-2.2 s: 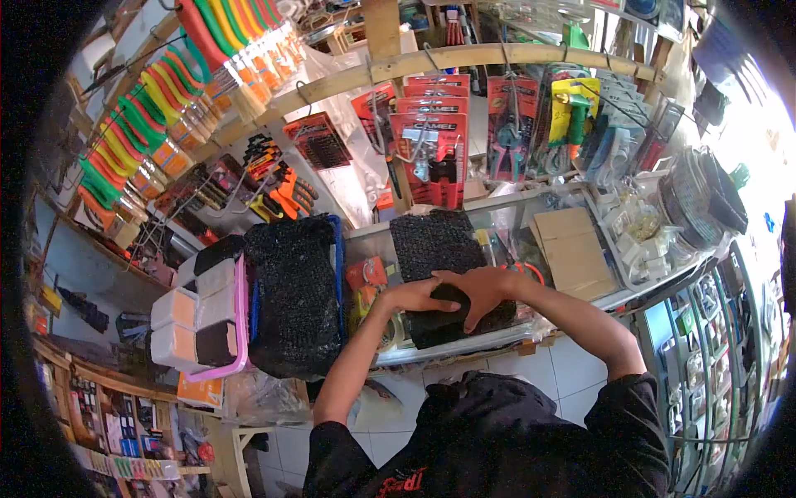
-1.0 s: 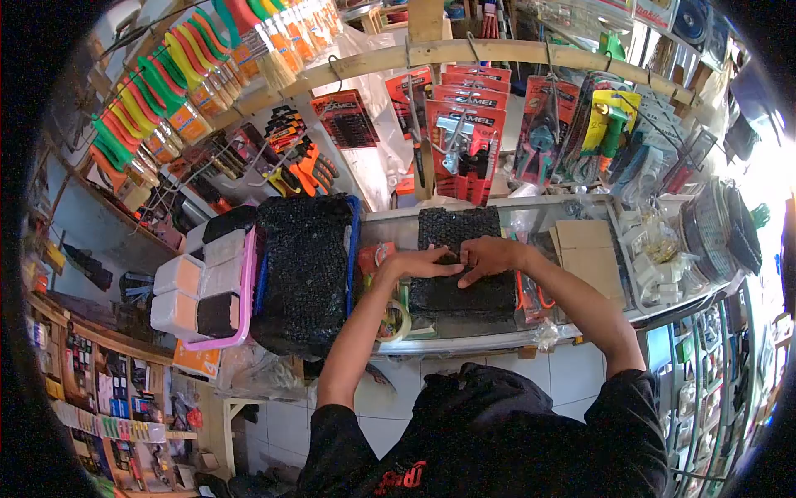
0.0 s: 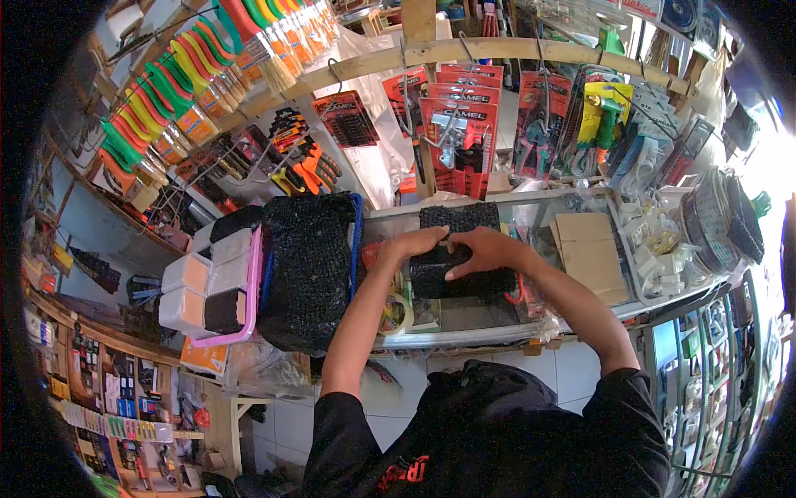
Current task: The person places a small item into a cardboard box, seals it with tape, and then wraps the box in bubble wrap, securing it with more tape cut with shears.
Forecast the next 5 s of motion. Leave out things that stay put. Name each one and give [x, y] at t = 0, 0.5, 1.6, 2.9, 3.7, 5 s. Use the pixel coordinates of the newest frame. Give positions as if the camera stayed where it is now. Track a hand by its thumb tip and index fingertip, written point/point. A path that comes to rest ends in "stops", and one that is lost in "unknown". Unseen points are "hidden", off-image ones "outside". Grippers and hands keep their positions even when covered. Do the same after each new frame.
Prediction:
black bubble-wrapped box: [461, 264] [461, 260] [455, 244] [470, 292] [467, 286] [466, 280]
left hand: [447, 228]/[449, 234] [446, 228]/[442, 235] [443, 225]/[437, 204] [441, 323]/[442, 320] [444, 316]/[460, 301] [449, 322]/[452, 311]
right hand: [452, 280]/[456, 253] [448, 258]/[451, 247] [446, 274]/[450, 235] [483, 358]/[480, 344] [502, 311]/[481, 296] [506, 301]/[489, 296]

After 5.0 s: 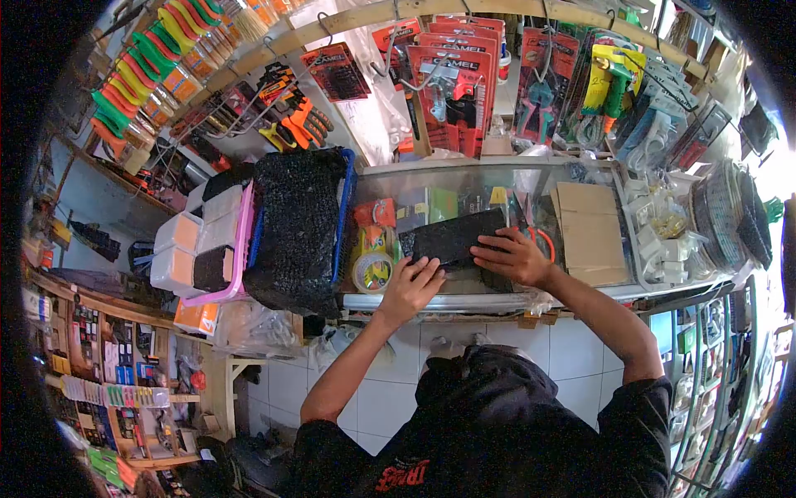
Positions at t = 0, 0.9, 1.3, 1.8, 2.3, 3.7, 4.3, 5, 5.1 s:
roll of clear packing tape: [373, 273] [373, 273] [373, 273] [373, 273] [373, 273] [399, 358] [423, 351] [441, 387] [442, 390]
left hand: [436, 285]/[439, 274] [457, 266]/[461, 230] [456, 268]/[462, 236] [452, 281]/[460, 239] [450, 299]/[450, 255] [355, 381]/[337, 340] [388, 341]/[388, 341] [426, 353]/[421, 350] [428, 357]/[426, 353]
right hand: [497, 267]/[478, 260] [488, 263]/[478, 235] [475, 264]/[458, 230] [480, 264]/[460, 236] [480, 278]/[463, 238] [379, 397]/[386, 384] [402, 391]/[419, 374] [430, 409]/[441, 403] [447, 412]/[451, 398]

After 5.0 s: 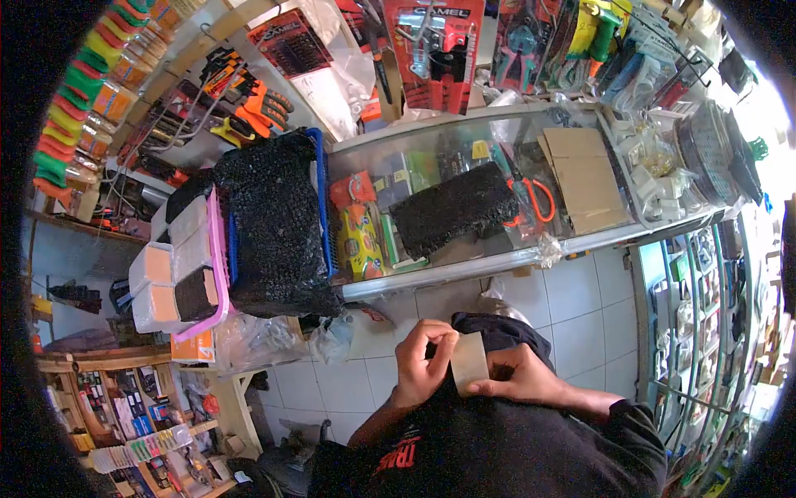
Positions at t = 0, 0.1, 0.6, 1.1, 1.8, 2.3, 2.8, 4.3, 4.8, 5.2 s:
roll of clear packing tape: [470, 364] [473, 367] [478, 390] [471, 406] [449, 426] [446, 429] [450, 429] [456, 434] [464, 418] [463, 389]
orange-handled shears: [527, 190] [527, 190] [522, 190] [526, 196] [602, 235] [533, 409] [518, 417] [514, 414] [536, 386] [565, 220]
left hand: [453, 334]/[447, 333] [458, 339]/[455, 336] [472, 364]/[470, 360] [465, 389]/[461, 375] [439, 409]/[438, 406] [439, 412]/[434, 407] [440, 414]/[436, 408] [450, 409]/[443, 405] [441, 418]/[434, 346] [465, 407]/[429, 323]
right hand: [473, 393]/[479, 382] [492, 391]/[489, 375] [522, 199]/[537, 184] [519, 194]/[529, 179] [580, 247]/[589, 214] [513, 447]/[517, 393] [504, 458]/[508, 405] [500, 449]/[508, 407] [513, 424]/[513, 370] [547, 229]/[565, 217]

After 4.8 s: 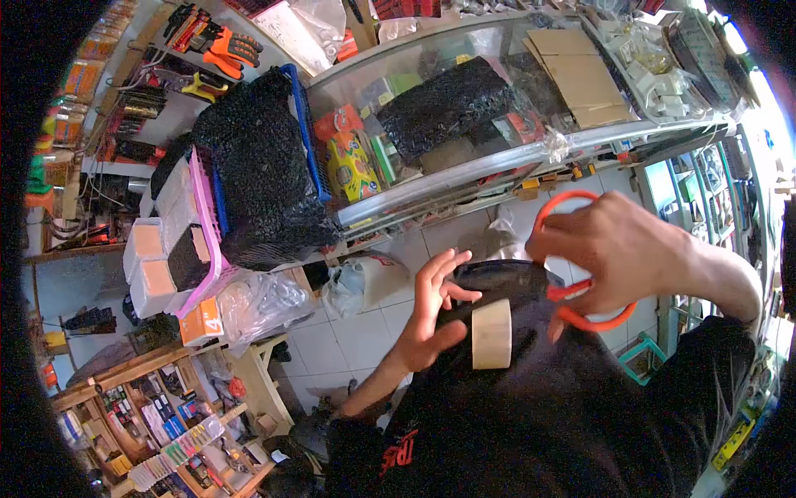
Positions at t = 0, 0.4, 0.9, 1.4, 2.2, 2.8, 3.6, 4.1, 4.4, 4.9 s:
roll of clear packing tape: [491, 335] [486, 301] [366, 182] [356, 181] stops
orange-handled shears: [570, 284] [566, 114] [533, 96] [524, 87] [540, 95] stops
left hand: [464, 332]/[444, 248] [491, 318]/[435, 225] [390, 191]/[357, 120] [358, 205]/[352, 119] [446, 244]/[445, 125] [446, 148]/[431, 89] [432, 140]/[443, 124] [444, 132]/[448, 111] [451, 130]/[451, 122] [458, 132]/[455, 119]
right hand: [556, 322]/[543, 250] [548, 112]/[566, 103] [535, 97]/[536, 85] [527, 91]/[528, 74] [472, 142]/[475, 125] [514, 162]/[522, 153] [499, 145]/[509, 140] [478, 99]/[517, 112] [482, 105]/[523, 111] [478, 105]/[518, 101]

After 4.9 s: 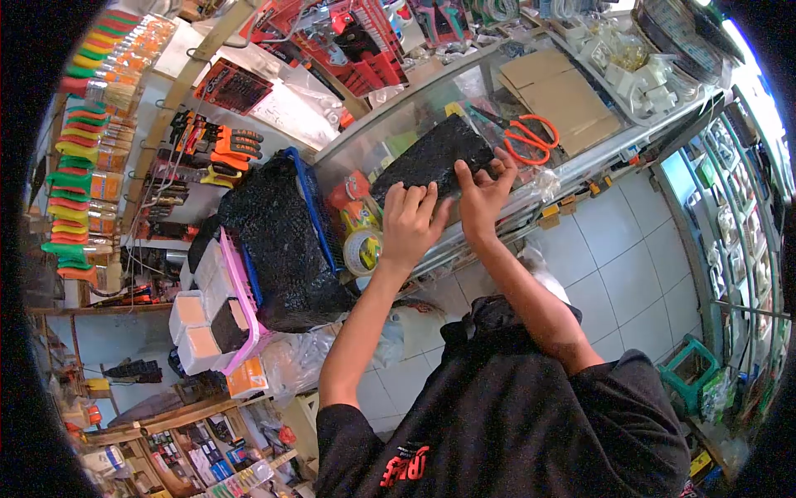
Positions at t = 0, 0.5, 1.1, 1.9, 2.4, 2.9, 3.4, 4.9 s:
black bubble-wrapped box: [434, 163] [436, 167] [442, 160] [446, 167] [442, 173] [432, 171] [434, 170] [450, 172]
left hand: [442, 197]/[436, 185] [430, 175]/[419, 170] [434, 187]/[428, 159] [448, 192]/[425, 171] [453, 202]/[426, 174] [455, 202]/[423, 175] [454, 201]/[411, 170] [450, 198]/[440, 171]
right hand: [459, 163]/[497, 148] [457, 165]/[492, 149] [456, 163]/[491, 148] [450, 156]/[461, 114] [450, 167]/[460, 124] [452, 173]/[445, 157] [454, 156]/[445, 148] [516, 166]/[501, 161]

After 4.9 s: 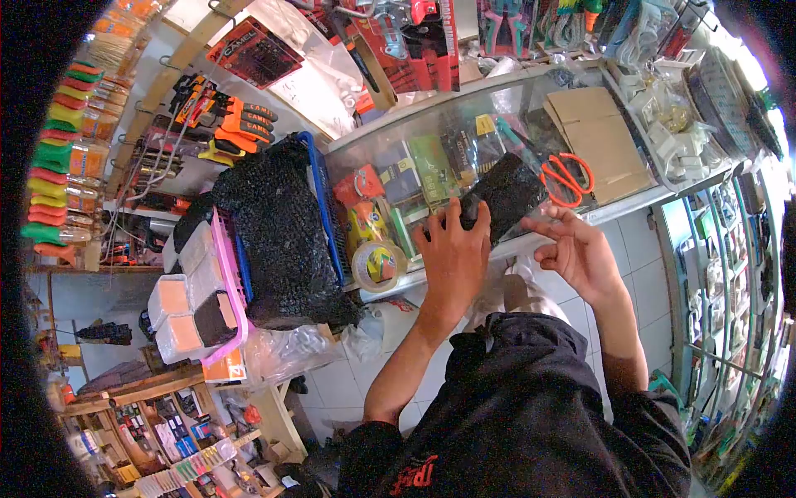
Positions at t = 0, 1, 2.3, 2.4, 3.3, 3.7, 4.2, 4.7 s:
black bubble-wrapped box: [490, 205] [499, 221] [381, 399] [379, 400] [165, 301] [132, 279] [142, 292] [122, 317]
left hand: [484, 231]/[479, 201] [484, 223]/[451, 192] [420, 375]/[409, 351] [411, 374]/[406, 354] [225, 393]/[197, 385] [203, 358]/[171, 355] [204, 355]/[173, 352] [282, 373]/[263, 366]
right hand: [563, 219]/[547, 208] [540, 285]/[539, 275] [438, 372]/[434, 337] [433, 379]/[431, 339] [200, 257]/[211, 227] [152, 263]/[141, 239] [146, 275]/[153, 265] [279, 296]/[275, 267]

